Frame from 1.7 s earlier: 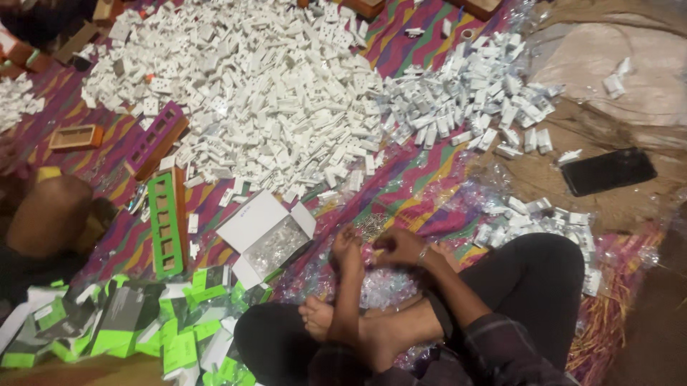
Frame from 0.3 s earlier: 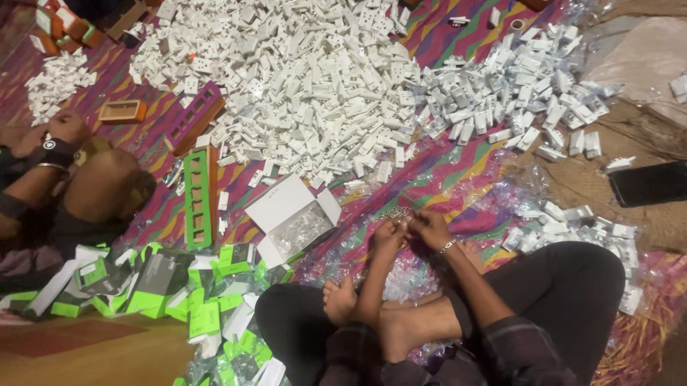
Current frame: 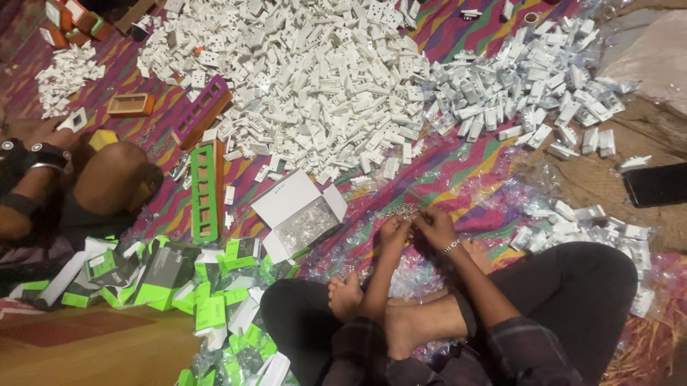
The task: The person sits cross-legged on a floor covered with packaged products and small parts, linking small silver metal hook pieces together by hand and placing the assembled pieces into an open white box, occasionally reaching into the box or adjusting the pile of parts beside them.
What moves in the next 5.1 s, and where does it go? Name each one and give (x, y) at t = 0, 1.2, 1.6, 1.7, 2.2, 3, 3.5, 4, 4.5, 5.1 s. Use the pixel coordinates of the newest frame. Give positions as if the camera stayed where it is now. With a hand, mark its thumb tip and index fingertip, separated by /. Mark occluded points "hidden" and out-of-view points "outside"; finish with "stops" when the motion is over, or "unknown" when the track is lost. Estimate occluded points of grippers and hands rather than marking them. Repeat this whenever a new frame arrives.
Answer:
thin orange-handled screwdriver: hidden hidden hidden hidden hidden (460, 204) (455, 208) (443, 220) (438, 218) (431, 225)
left hand: (412, 214)/(413, 217) (420, 228)/(421, 223) (423, 204)/(428, 207) (429, 206)/(431, 207) (430, 204)/(432, 203) (421, 229)/(421, 227) (410, 224)/(404, 210) (441, 254)/(443, 246) (342, 208)/(341, 208) (323, 206)/(319, 198)
right hand: (410, 211)/(413, 212) (434, 203)/(430, 206) (414, 214)/(416, 214) (421, 210)/(423, 212) (427, 210)/(430, 209) (448, 185)/(450, 194) (439, 197)/(437, 209) (424, 217)/(430, 224) (421, 219)/(423, 224) (416, 222)/(420, 225)

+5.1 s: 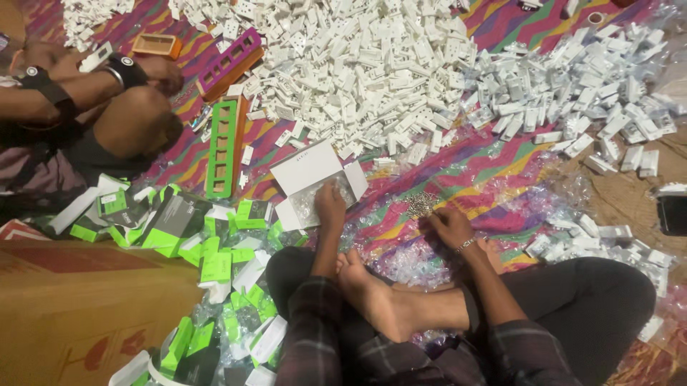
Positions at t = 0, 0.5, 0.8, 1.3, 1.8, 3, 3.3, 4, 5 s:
thin orange-handled screwdriver: (441, 219) (430, 210) (431, 212) (434, 217) (436, 223) (466, 202) (471, 200) (485, 195) (484, 196)
small clear packet of screws: (331, 193) (374, 178) (415, 209) (422, 214) (420, 215) (452, 204) (471, 219) (434, 201) (436, 201)
left hand: (336, 182)/(334, 173) (375, 188)/(377, 181) (413, 213)/(410, 204) (415, 206)/(419, 210) (417, 202)/(421, 204) (457, 199)/(456, 206) (477, 232)/(471, 236) (442, 193)/(438, 190) (439, 192)/(440, 185)
right hand: (426, 213)/(429, 216) (414, 204)/(414, 203) (411, 206)/(412, 209) (426, 209)/(430, 199) (428, 221)/(425, 213) (450, 197)/(450, 201) (482, 184)/(479, 188) (470, 189)/(469, 193) (471, 191)/(470, 195)

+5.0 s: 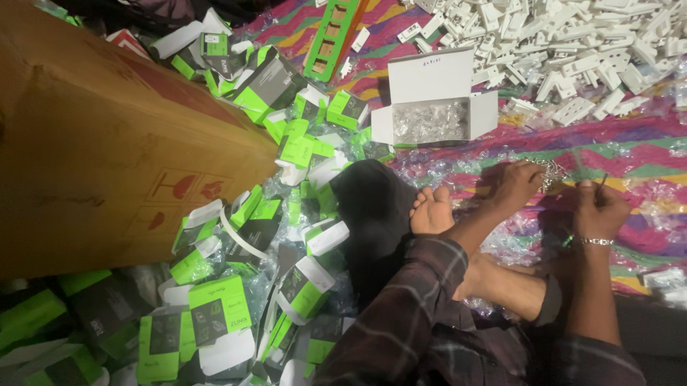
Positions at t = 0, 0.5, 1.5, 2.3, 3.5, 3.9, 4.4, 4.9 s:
thin orange-handled screwdriver: (599, 191) (597, 191) (596, 195) (553, 214) hidden hidden hidden hidden
bunch of empty clear plastic wrappers: (520, 238) (520, 238) (520, 238) (520, 238) (498, 237) (486, 226) (282, 247) (292, 230)
left hand: (550, 166)/(554, 159) (547, 172)/(547, 167) (543, 162)/(546, 153) (449, 110)/(447, 105) (480, 234)/(495, 209) (480, 221)/(485, 201) (274, 225)/(263, 182) (362, 173)/(350, 166)
right hand: (586, 180)/(581, 183) (584, 179)/(575, 185) (582, 184)/(575, 190) (540, 213)/(550, 216) (482, 253)/(508, 214) (463, 222)/(476, 191) (295, 235)/(300, 188) (539, 226)/(552, 206)

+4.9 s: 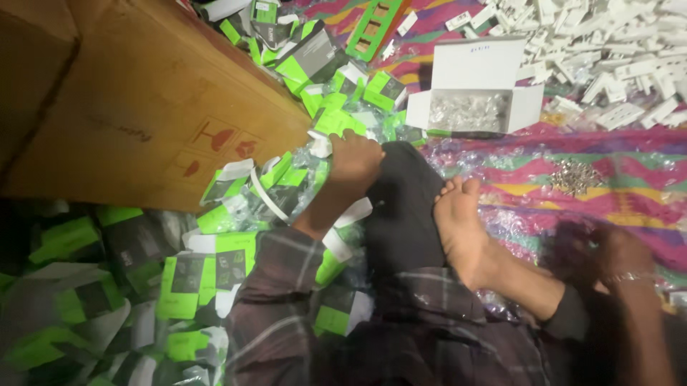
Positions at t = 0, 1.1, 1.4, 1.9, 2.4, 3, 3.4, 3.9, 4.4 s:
pile of small silver screws: (574, 177) (574, 177) (574, 177) (574, 177) (574, 177) (574, 177) (568, 181) (590, 164) (556, 192)
bunch of empty clear plastic wrappers: (515, 231) (535, 232) (516, 225) (460, 189) (395, 193) (317, 198) stops
left hand: (387, 159)/(376, 151) (520, 219)/(530, 207) (518, 224)/(519, 213) (467, 200)/(485, 182) (350, 162)/(338, 137) (438, 177)/(435, 165) (554, 187)/(557, 188) (581, 176)/(589, 158) (533, 196)/(540, 185)
right hand: (560, 238)/(577, 221) (532, 250)/(548, 226) (495, 231)/(510, 206) (456, 195)/(464, 173) (497, 241)/(497, 220) (555, 195)/(566, 189) (584, 195)/(592, 193) (572, 176)/(586, 155) (525, 206)/(527, 188)

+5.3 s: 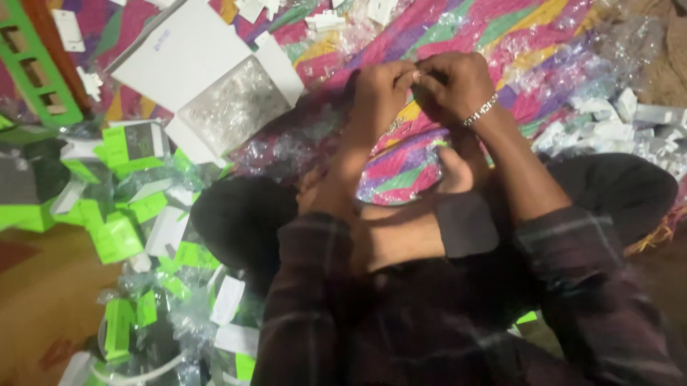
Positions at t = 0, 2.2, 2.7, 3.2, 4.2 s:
left hand: (413, 72)/(413, 70) (378, 108)/(378, 104) (438, 75)/(443, 62) (460, 59)/(462, 56) (464, 53)/(466, 43)

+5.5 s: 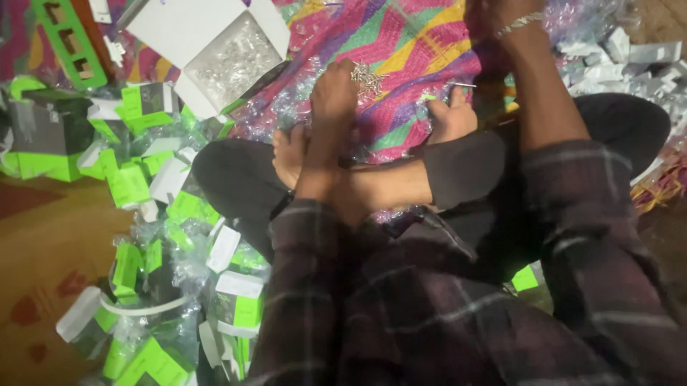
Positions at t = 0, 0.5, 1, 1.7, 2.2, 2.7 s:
left hand: (356, 82)/(349, 73) (345, 63)/(350, 65) (344, 65)/(353, 56) (420, 52)/(413, 25) (443, 22)/(442, 11) (445, 22)/(444, 25)

